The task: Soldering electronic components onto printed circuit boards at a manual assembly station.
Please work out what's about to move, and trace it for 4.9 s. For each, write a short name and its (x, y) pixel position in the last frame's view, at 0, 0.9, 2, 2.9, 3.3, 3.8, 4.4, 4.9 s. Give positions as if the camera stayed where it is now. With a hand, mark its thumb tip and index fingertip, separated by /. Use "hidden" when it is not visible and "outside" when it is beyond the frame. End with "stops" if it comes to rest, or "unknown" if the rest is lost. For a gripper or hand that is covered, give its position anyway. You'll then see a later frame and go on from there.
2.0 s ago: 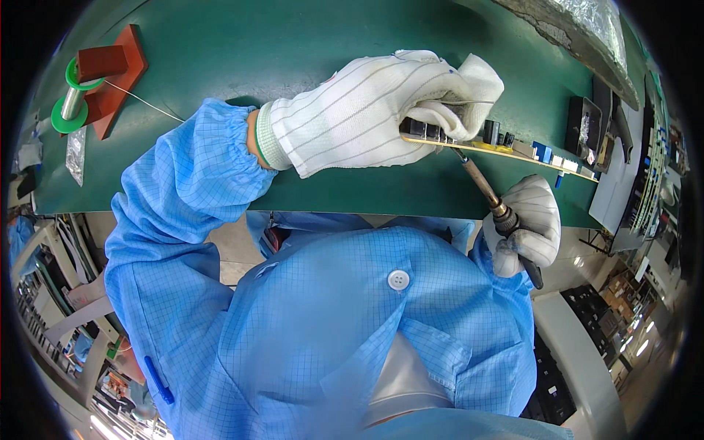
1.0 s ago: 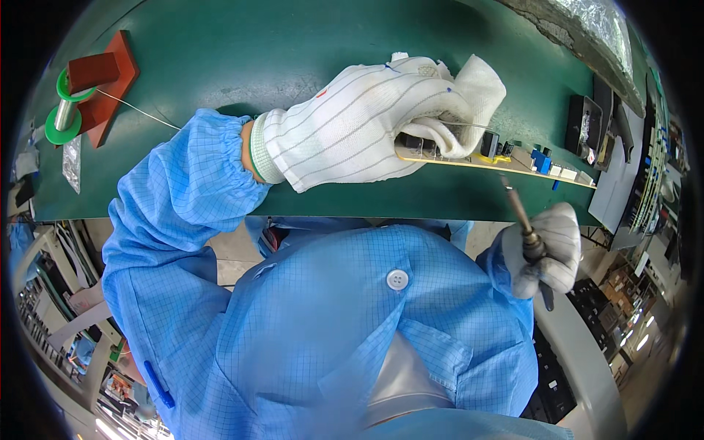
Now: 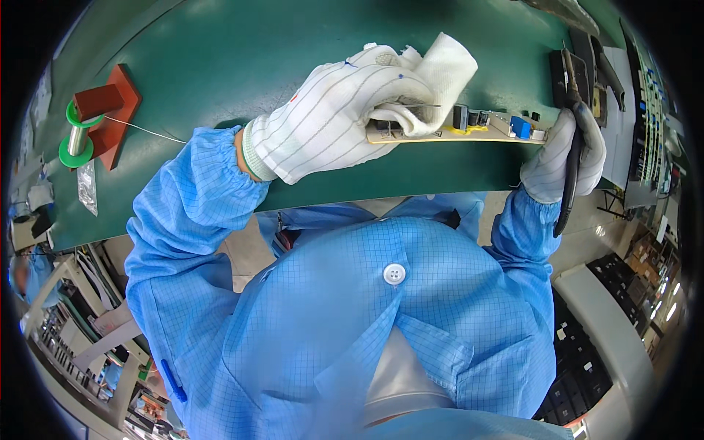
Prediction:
long green circuit board: (460, 133) (461, 128) (453, 122) (455, 108) (450, 105) (448, 118) stops
soldering iron: (574, 110) (573, 109) (572, 109) (592, 143) (509, 158) (483, 135) (457, 150) (451, 149)
folded white cloth: (442, 75) (441, 73) (306, 32) stops
solder wire: (167, 137) (165, 141) (148, 193) (148, 193) (148, 193) (149, 209) (162, 183) (165, 182)
left hand: (402, 132)/(411, 104) (406, 130)/(414, 96) (206, 8)/outside (377, 117)/(356, 112) (371, 118)/(348, 115) (276, 110)/(285, 96) (340, 117)/(337, 117) (346, 118)/(339, 118)
right hand: (563, 112)/(575, 109) (562, 107)/(574, 105) (559, 104)/(571, 101) (579, 135)/(584, 134) (499, 170)/(526, 166) (482, 149)/(502, 136) (458, 167)/(479, 153) (451, 166)/(470, 151)

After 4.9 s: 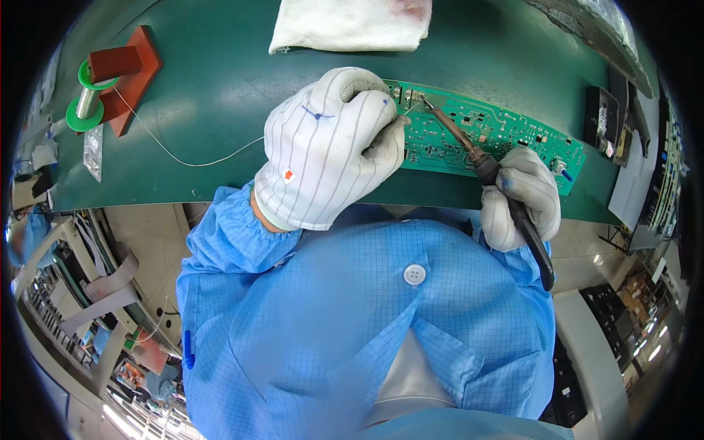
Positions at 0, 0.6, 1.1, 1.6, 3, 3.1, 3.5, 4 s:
soldering iron: (486, 168) (482, 169) (480, 169) (475, 168) (477, 170) (474, 169) (536, 169) (635, 216)
solder wire: (183, 163) (183, 164) (183, 165) (182, 166) (180, 168) (180, 168) (184, 156) (161, 188)
left hand: (385, 118)/(381, 118) (380, 117)/(376, 120) (378, 120)/(373, 120) (380, 120)/(373, 118) (372, 110)/(369, 114) (371, 109)/(370, 111) (380, 106)/(375, 111) (342, 95)/(338, 91)
right hand: (482, 185)/(506, 175) (479, 186)/(504, 175) (477, 184)/(502, 174) (470, 181)/(494, 172) (472, 182)/(498, 174) (469, 181)/(496, 173) (511, 177)/(539, 174) (624, 212)/(628, 202)

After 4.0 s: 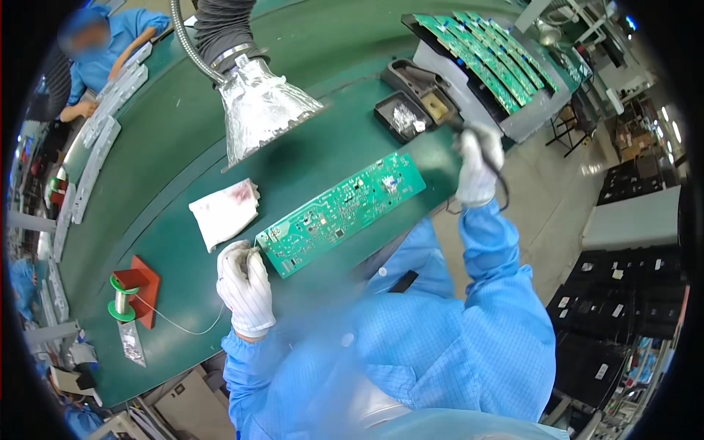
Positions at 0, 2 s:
long green circuit board: (343, 211) (604, 104)
soldering iron: (462, 129) (467, 90)
solder wire: (187, 331) (216, 356)
left hand: (251, 253)/(248, 252) (323, 254)/(316, 235)
right hand: (467, 135)/(466, 126) (615, 154)/(619, 146)

